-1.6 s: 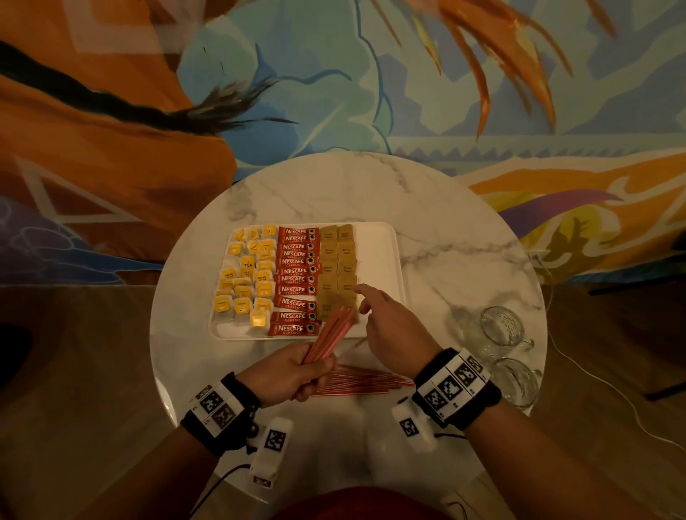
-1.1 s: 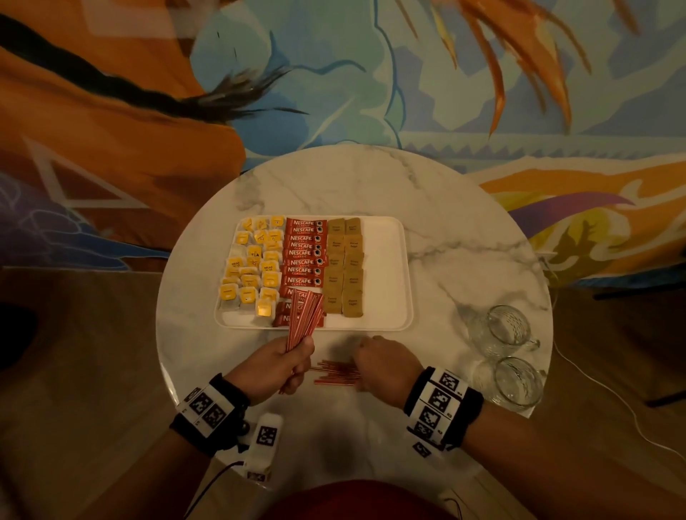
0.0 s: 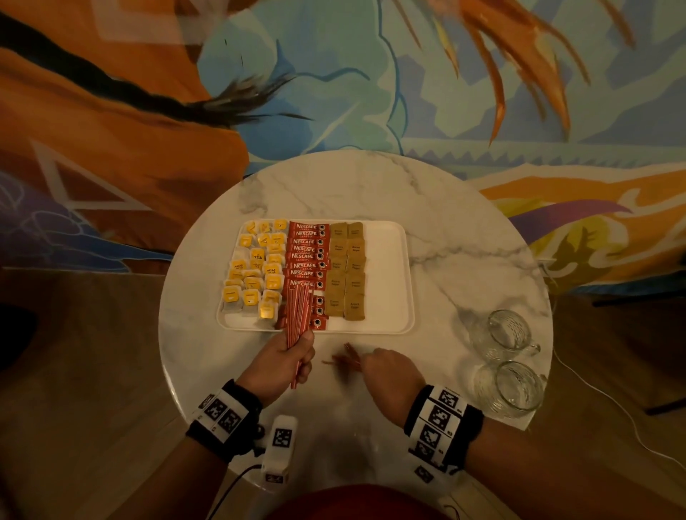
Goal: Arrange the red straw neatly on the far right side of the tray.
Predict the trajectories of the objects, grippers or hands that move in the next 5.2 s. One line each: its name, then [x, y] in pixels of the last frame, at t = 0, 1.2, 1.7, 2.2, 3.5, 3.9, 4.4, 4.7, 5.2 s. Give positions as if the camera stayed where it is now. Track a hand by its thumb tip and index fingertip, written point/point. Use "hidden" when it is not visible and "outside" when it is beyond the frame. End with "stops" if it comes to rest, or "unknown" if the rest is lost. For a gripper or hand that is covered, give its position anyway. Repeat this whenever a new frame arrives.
bunch of red straws: [297, 327] [289, 323] [298, 287] [337, 290] [336, 261] [331, 263] [335, 266] [348, 268] [358, 269]
small bunch of red straws: [354, 361] [349, 349] [364, 299] [390, 252] [374, 232] [369, 240] [380, 246] stops
left hand: [313, 332]/[315, 341] [303, 324]/[309, 327] [312, 290]/[317, 303] [365, 302]/[367, 297] [358, 267]/[360, 272] [345, 261]/[343, 278] [350, 262]/[349, 281] [362, 271]/[358, 281] [370, 275]/[371, 275]
right hand: [372, 370]/[369, 370] [366, 356]/[366, 356] [363, 311]/[362, 319] [387, 251]/[374, 264] [373, 241]/[383, 255] [380, 237]/[377, 245] [377, 236]/[392, 249] [348, 211]/[349, 233] [350, 237]/[360, 239]

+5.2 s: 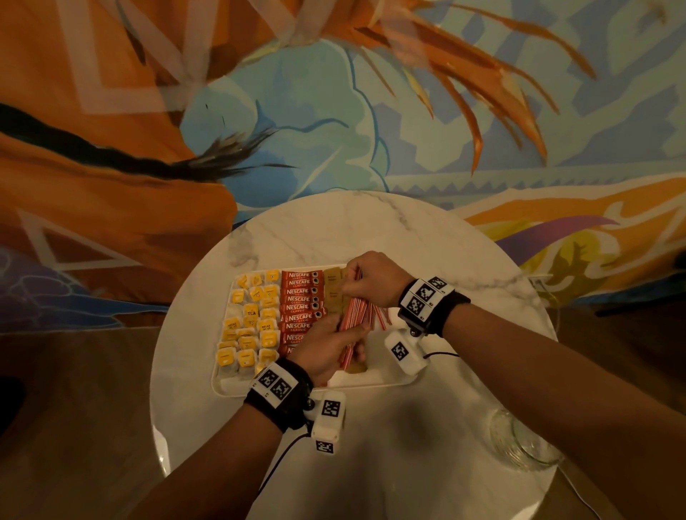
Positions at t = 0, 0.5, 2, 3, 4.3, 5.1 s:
bunch of red straws: [355, 322] [350, 311] [374, 297] [382, 299] [380, 293] [377, 292]
left hand: [368, 328]/[369, 327] [325, 300]/[365, 323] [366, 314]/[365, 306] [384, 315]/[379, 290] [388, 325]/[382, 299] [376, 320]/[376, 295]
right hand: [344, 288]/[354, 290] [345, 265]/[360, 274] [369, 278]/[385, 281] [396, 280]/[392, 282] [391, 323]/[387, 298] [390, 323]/[390, 300]

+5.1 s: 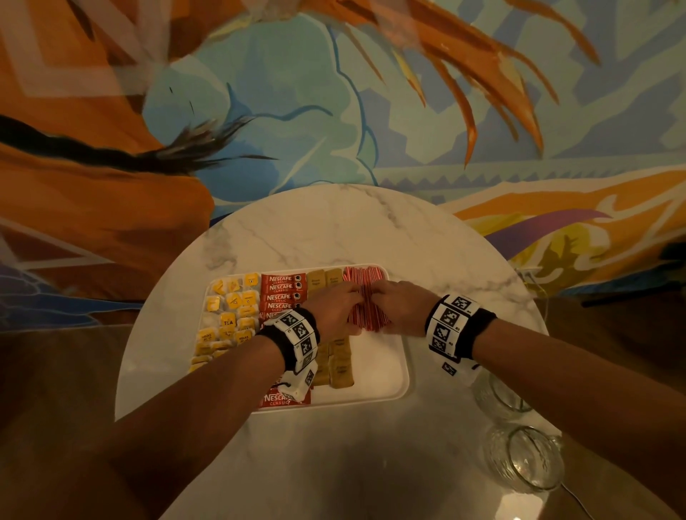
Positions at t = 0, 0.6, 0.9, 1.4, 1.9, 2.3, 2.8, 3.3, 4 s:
bunch of red straws: [364, 298] [365, 298] [367, 297] [368, 297] [369, 298] [368, 297] [362, 301] [362, 301] [355, 311]
white tray of sachets: [302, 336] [302, 336] [302, 336] [302, 336] [302, 336] [302, 336] [302, 336] [299, 334] [287, 338]
left hand: [364, 329]/[363, 301] [364, 330]/[362, 303] [369, 329]/[365, 302] [367, 328]/[365, 294] [366, 326]/[366, 294] [373, 324]/[367, 300] [285, 318]/[277, 304] [219, 372]/[188, 361] [200, 355]/[199, 361]
right hand: [378, 332]/[378, 306] [372, 333]/[377, 306] [385, 330]/[383, 306] [387, 330]/[381, 300] [388, 329]/[386, 307] [379, 328]/[382, 300] [366, 300]/[371, 285] [386, 363]/[404, 350] [371, 352]/[385, 353]

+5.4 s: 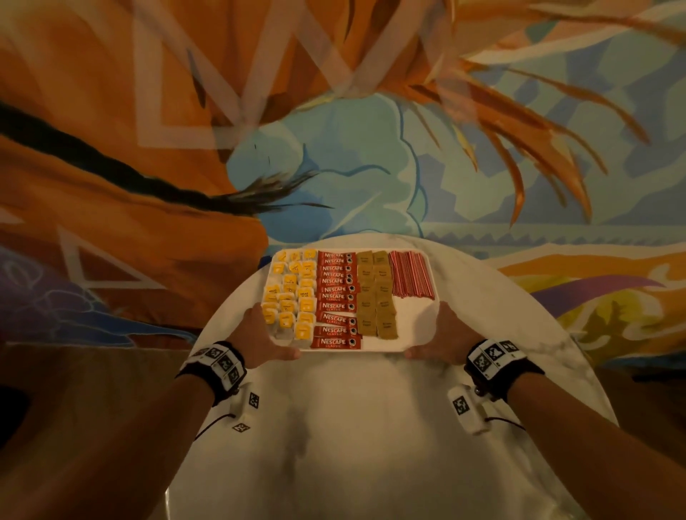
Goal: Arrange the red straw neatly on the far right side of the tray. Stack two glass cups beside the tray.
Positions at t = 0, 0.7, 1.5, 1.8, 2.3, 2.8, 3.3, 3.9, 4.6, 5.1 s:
bunch of red straws: [409, 273] [406, 281] [394, 264] [394, 264] [391, 262] [402, 263] stops
white tray of sachets: [350, 298] [349, 305] [341, 285] [341, 285] [338, 282] stops
clear glass cup with handle: [577, 470] [577, 470] [577, 470] [577, 470] [577, 470] [577, 470] [577, 470] [555, 438] [482, 427] [444, 411]
clear glass cup with handle: outside outside outside outside outside outside outside outside outside [497, 412]
left hand: [297, 359]/[280, 308] [299, 353]/[267, 322] [284, 328]/[268, 303] [264, 331]/[262, 322] [258, 327]/[264, 319] [282, 338]/[266, 333] [483, 424]/[474, 403] [560, 476]/[550, 419] [505, 448]/[463, 398] [462, 431]/[427, 383]
right hand: [403, 357]/[420, 302] [389, 358]/[426, 329] [388, 326]/[417, 306] [407, 326]/[415, 324] [401, 328]/[408, 321] [415, 317]/[433, 309] [547, 409]/[538, 397] [531, 409]/[523, 406] outside [522, 441]/[478, 398]

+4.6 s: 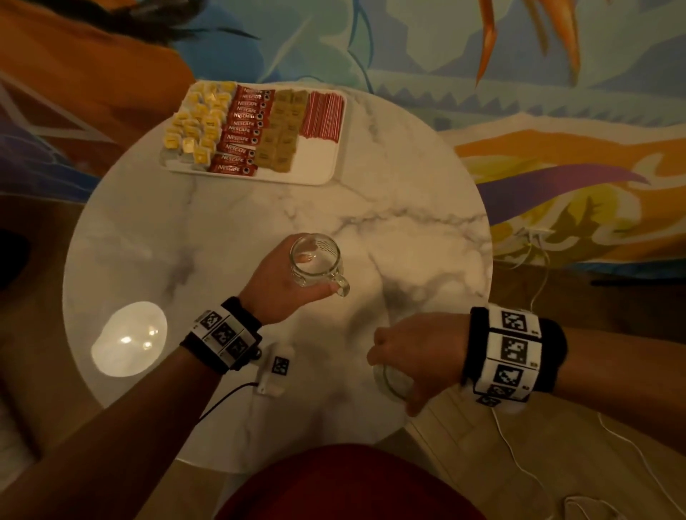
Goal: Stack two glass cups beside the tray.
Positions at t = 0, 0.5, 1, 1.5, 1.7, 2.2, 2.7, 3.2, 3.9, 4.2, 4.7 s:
clear glass cup with handle: [315, 263] [285, 247] [279, 212] [313, 83] [348, 74] [367, 125] [364, 114] [367, 103] [366, 98] stops
clear glass cup with handle: [394, 376] [362, 263] [348, 186] [353, 183] stops
left hand: [339, 285]/[322, 243] [308, 270]/[289, 226] [301, 238]/[285, 201] [339, 100]/[333, 83] [354, 82]/[335, 63] [366, 141]/[357, 124] [358, 128]/[356, 100] [361, 112]/[358, 83] [360, 107]/[351, 73] [353, 127]/[351, 113] [347, 193]/[348, 157]
right hand: [407, 413]/[373, 359] [370, 286]/[348, 249] [335, 195]/[336, 160] [337, 95]/[340, 91] [370, 78]/[368, 75] [392, 138]/[388, 134] [391, 117]/[387, 116] [395, 98]/[389, 99] [395, 93]/[393, 93] [387, 122]/[384, 123] [381, 186]/[379, 184]

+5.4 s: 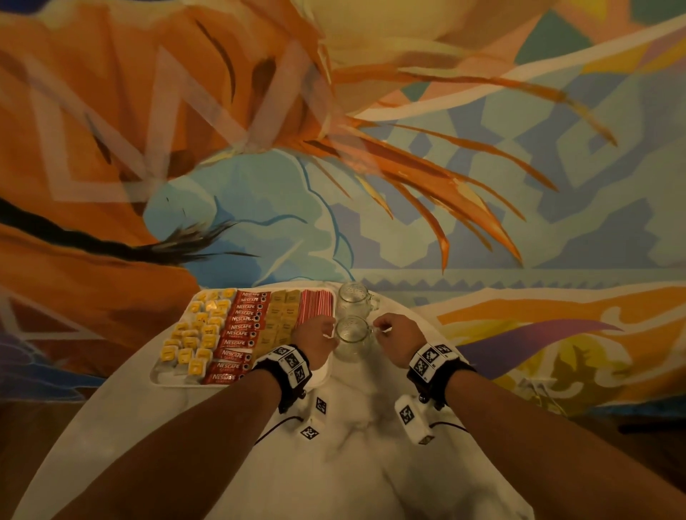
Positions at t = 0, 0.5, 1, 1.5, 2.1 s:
left hand: [337, 342]/[336, 325] [354, 340]/[343, 320] [346, 329]/[336, 310] [342, 335]/[336, 318] [344, 337]/[345, 318]
right hand: [380, 332]/[375, 325] [379, 334]/[373, 320] [378, 339]/[372, 324] [366, 297]/[367, 292] [371, 294]/[363, 289]

